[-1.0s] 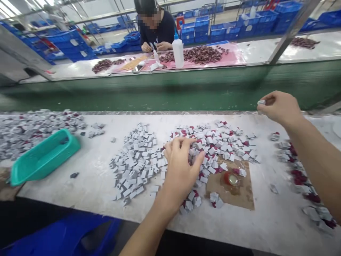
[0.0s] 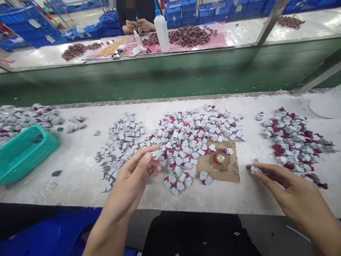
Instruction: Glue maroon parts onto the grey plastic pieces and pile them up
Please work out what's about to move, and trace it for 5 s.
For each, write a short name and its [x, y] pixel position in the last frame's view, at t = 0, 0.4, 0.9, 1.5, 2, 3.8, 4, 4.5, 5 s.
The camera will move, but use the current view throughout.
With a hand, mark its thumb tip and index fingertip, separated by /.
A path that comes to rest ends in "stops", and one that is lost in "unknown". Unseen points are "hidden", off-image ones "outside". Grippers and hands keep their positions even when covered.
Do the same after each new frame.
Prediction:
grey piece with maroon part: [254, 169] [241, 160] [230, 158] [235, 159] [235, 166] hidden hidden hidden hidden
grey piece with maroon part: hidden hidden hidden [289, 92] [289, 92] [243, 175] [250, 174] [231, 159] [248, 159]
small grey plastic block: [157, 154] [174, 162] [186, 159] [219, 158] [225, 165] hidden hidden hidden hidden
small grey plastic block: hidden hidden hidden hidden hidden hidden [141, 160] [196, 173] [217, 157]
left hand: [154, 151]/[158, 149] [176, 164]/[173, 161] [190, 157]/[187, 157] [228, 163]/[223, 157] [236, 170]/[234, 166] [138, 163]/[137, 159] [142, 160]/[141, 159] [196, 169]/[192, 173] [226, 161]/[222, 153]
right hand: [253, 172]/[252, 167] [242, 160]/[241, 156] [233, 160]/[230, 155] [238, 160]/[234, 153] [235, 166]/[231, 160] [247, 180]/[246, 175] [251, 180]/[248, 174] [233, 162]/[225, 158] [244, 161]/[241, 154]

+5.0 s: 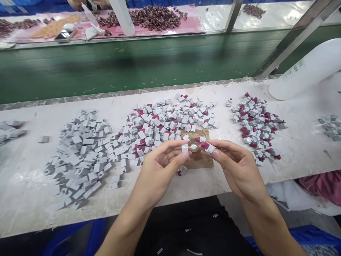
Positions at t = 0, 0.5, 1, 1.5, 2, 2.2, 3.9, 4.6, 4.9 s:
grey piece with maroon part: [208, 147] [201, 146] [204, 146] [205, 149] [202, 115] [186, 78] [139, 78] stops
grey piece with maroon part: hidden hidden hidden [252, 67] [252, 67] [252, 67] [226, 153] [209, 148] [202, 148]
small grey plastic block: [185, 149] [177, 143] [185, 146] [197, 148] hidden hidden hidden hidden hidden
small grey plastic block: hidden hidden hidden hidden hidden hidden [113, 163] [145, 161] [166, 162]
left hand: [193, 152]/[191, 144] [185, 144]/[181, 139] [192, 149]/[189, 143] [203, 150]/[203, 145] [202, 118]/[197, 114] [187, 86]/[184, 84] [111, 169]/[113, 159] [150, 159]/[144, 159] [172, 162]/[167, 158]
right hand: [210, 149]/[208, 143] [205, 148]/[199, 143] [205, 149]/[201, 144] [206, 150]/[205, 144] [216, 117]/[212, 109] [233, 82]/[230, 75] [224, 160]/[226, 151] [211, 153]/[207, 146] [205, 153]/[198, 149]

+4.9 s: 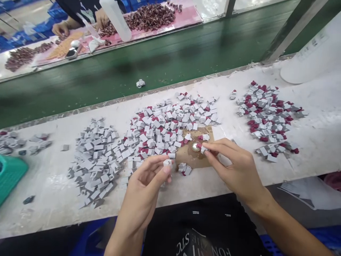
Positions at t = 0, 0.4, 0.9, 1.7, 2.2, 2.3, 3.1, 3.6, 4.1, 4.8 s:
grey piece with maroon part: [201, 147] [204, 147] [207, 142] [186, 82] [175, 73] [173, 71] [71, 95] stops
grey piece with maroon part: hidden hidden hidden [248, 103] [251, 100] [249, 104] [206, 174] [193, 153] [189, 151] [204, 144]
small grey plastic block: [167, 164] [182, 151] [194, 143] hidden hidden hidden hidden hidden hidden hidden
small grey plastic block: hidden hidden hidden hidden hidden hidden hidden [133, 174] [134, 176] [197, 144]
left hand: [172, 163]/[169, 159] [188, 153]/[185, 149] [201, 144]/[198, 141] [188, 90]/[188, 86] [180, 79]/[173, 72] [178, 80]/[171, 67] [152, 181]/[153, 174] [134, 177]/[134, 173] [137, 178]/[135, 172] [204, 145]/[204, 139]
right hand: [207, 151]/[199, 148] [208, 149]/[203, 144] [210, 145]/[206, 137] [239, 114]/[234, 106] [243, 111]/[238, 106] [243, 113]/[237, 110] [216, 179]/[209, 170] [207, 156]/[204, 151] [205, 151]/[196, 149] [213, 146]/[209, 138]

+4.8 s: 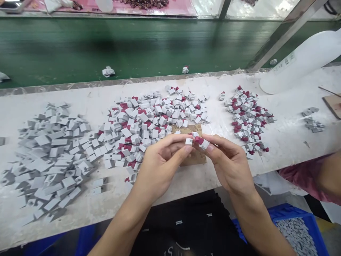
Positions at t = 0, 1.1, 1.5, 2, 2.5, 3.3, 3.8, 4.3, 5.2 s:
grey piece with maroon part: [201, 142] [166, 62] [140, 55] stops
grey piece with maroon part: [185, 70] [183, 71] [195, 103] [212, 148] [209, 144] [188, 143] [195, 139] [192, 148] [170, 68]
grey piece with maroon part: hidden hidden hidden [235, 49] [235, 49] [235, 49] [235, 49] [235, 49] [198, 66]
small grey plastic block: hidden hidden hidden hidden hidden [136, 155] [177, 145] [184, 149] hidden
left hand: [197, 143]/[197, 138] [171, 59]/[165, 60] [144, 77]/[145, 73] [84, 123]/[79, 135] unknown
right hand: [206, 144]/[202, 137] [182, 73]/[176, 70] unknown

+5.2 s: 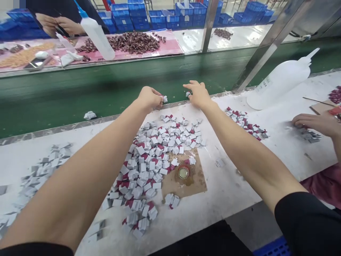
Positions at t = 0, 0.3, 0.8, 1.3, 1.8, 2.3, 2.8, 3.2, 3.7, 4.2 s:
grey piece with maroon part: [164, 100] [158, 98] [96, 134] stops
grey piece with maroon part: [189, 94] [185, 92] [175, 175] [207, 195] [177, 190] [179, 192] [187, 201] [188, 206] [191, 201] [171, 133]
small grey plastic block: hidden hidden hidden hidden [116, 206] [123, 222] [127, 213] [178, 186] [184, 188] hidden
left hand: [165, 93]/[164, 98] [162, 91]/[159, 92] [182, 162]/[186, 163] [87, 215]/[81, 207] [114, 218]/[113, 210] [115, 231]/[116, 231] [132, 217]/[121, 214] [183, 190]/[182, 184] [190, 191]/[190, 185] [173, 136]/[173, 130]
right hand: [187, 97]/[182, 89] [183, 94]/[180, 91] [188, 169]/[182, 158] [214, 193]/[213, 184] [192, 184]/[184, 178] [193, 184]/[184, 180] [197, 187]/[195, 178] [196, 190]/[192, 179] [193, 192]/[188, 183] [190, 126]/[184, 110]

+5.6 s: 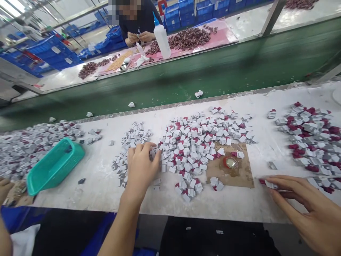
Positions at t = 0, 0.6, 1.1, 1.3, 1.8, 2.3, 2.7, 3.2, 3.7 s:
grey piece with maroon part: [268, 183] [274, 175] [276, 172] [280, 168] [275, 166] [253, 164] [266, 162] [275, 164] [279, 145]
small grey plastic block: hidden [157, 152] [185, 168] [200, 177] [210, 177] [218, 164] [227, 157] [237, 158] [234, 148]
right hand: [269, 190]/[264, 180] [268, 178]/[266, 171] [269, 173]/[264, 167] [274, 178]/[270, 167] [272, 172]/[263, 168] [246, 166]/[234, 162] [249, 163]/[247, 156] [251, 165]/[249, 157] [247, 151]/[240, 141]

